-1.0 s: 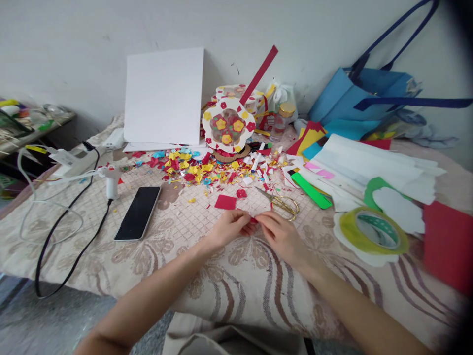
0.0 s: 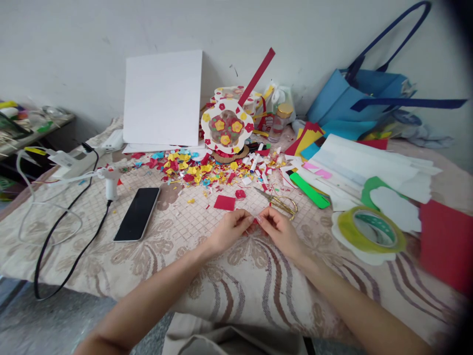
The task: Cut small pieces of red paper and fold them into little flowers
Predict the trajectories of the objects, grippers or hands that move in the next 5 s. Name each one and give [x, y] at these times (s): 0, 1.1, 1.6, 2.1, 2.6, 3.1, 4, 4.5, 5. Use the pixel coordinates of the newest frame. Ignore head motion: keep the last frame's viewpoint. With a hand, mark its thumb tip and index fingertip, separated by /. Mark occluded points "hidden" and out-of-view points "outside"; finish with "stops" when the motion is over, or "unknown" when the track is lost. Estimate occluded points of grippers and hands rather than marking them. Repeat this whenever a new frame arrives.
right hand: [259, 219]/[260, 225] [262, 223]/[255, 223] [257, 221]/[258, 220] [259, 222]/[257, 221] [260, 222]/[255, 223] [256, 219]/[258, 221] [257, 218]/[258, 221] [257, 217]/[258, 221] [257, 217]/[260, 213]

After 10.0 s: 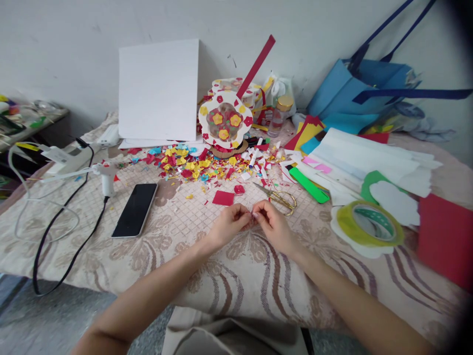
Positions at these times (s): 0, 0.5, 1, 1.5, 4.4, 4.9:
small folded red paper piece: [252, 215] [253, 216] [253, 215] [253, 215] [243, 202] [248, 208]
left hand: [252, 217]/[250, 220] [253, 219]/[251, 222] [252, 222]/[251, 222] [250, 221]/[250, 223] [245, 206]/[239, 211] [249, 212]/[244, 213]
right hand: [256, 213]/[256, 216] [257, 213]/[256, 215] [257, 213]/[256, 215] [257, 213]/[257, 215] [322, 282]/[308, 260] [258, 211]/[250, 196]

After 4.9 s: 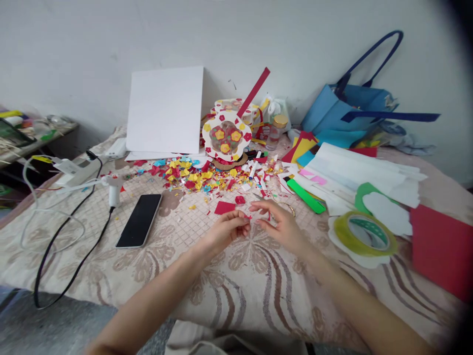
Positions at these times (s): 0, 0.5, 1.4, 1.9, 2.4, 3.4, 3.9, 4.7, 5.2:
left hand: [250, 221]/[246, 223] [254, 225]/[252, 225] [244, 211]/[243, 215] [253, 222]/[249, 223] [254, 222]/[251, 225] [256, 227]/[253, 227] stops
right hand: [259, 220]/[251, 206] [258, 220]/[255, 210] [256, 225]/[256, 228] [259, 225]/[251, 225] [259, 223]/[256, 225] [257, 220]/[256, 219] [255, 221]/[256, 221] [253, 219]/[254, 221] [254, 220]/[256, 226]

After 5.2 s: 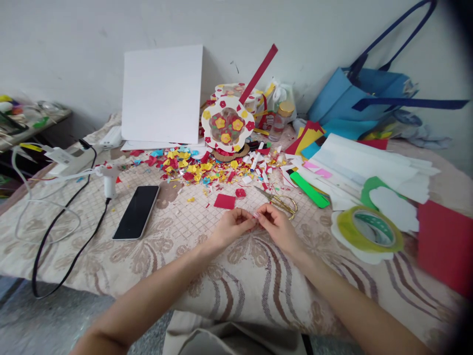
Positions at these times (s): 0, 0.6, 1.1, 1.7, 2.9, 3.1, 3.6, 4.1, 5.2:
small folded red paper piece: [256, 218] [252, 215] [247, 208] [249, 210] [254, 217] [246, 206] stops
gold-handled scissors: [276, 200] [277, 198] [273, 199] [273, 202] [268, 211] [264, 219] [261, 225] stops
left hand: [258, 219]/[253, 223] [253, 212]/[249, 218] [249, 209]/[245, 212] [251, 211]/[247, 214] [257, 219]/[252, 222] [250, 209]/[246, 214] [249, 209]/[245, 213] [250, 209]/[245, 212] [246, 213]/[244, 216]
right hand: [255, 214]/[256, 221] [281, 204]/[285, 205] [271, 210]/[266, 208] [267, 214]/[265, 211] [257, 217]/[259, 222] [258, 226]/[259, 229] [255, 234]/[268, 238] [254, 232]/[266, 238] [257, 232]/[267, 242]

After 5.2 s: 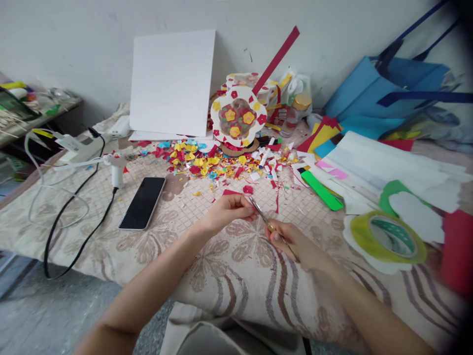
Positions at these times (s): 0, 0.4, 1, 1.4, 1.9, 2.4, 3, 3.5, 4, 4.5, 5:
small folded red paper piece: [253, 204] [252, 204] [252, 204] [252, 205] [252, 207] [253, 206] [258, 211] [259, 215] stops
gold-handled scissors: [269, 225] [270, 226] [271, 225] [272, 226] [273, 226] [273, 226] [279, 227] stops
left hand: [255, 211]/[251, 214] [256, 210]/[251, 213] [257, 210]/[251, 213] [257, 211]/[252, 214] [257, 212]/[253, 214] [259, 213]/[254, 214] [263, 218]/[257, 219] stops
right hand: [266, 232]/[275, 242] [264, 235]/[277, 242] [265, 233]/[279, 242] [267, 234]/[282, 243] [266, 235]/[280, 242] [267, 234]/[282, 244] [279, 239]/[295, 245] [279, 238]/[299, 241] stops

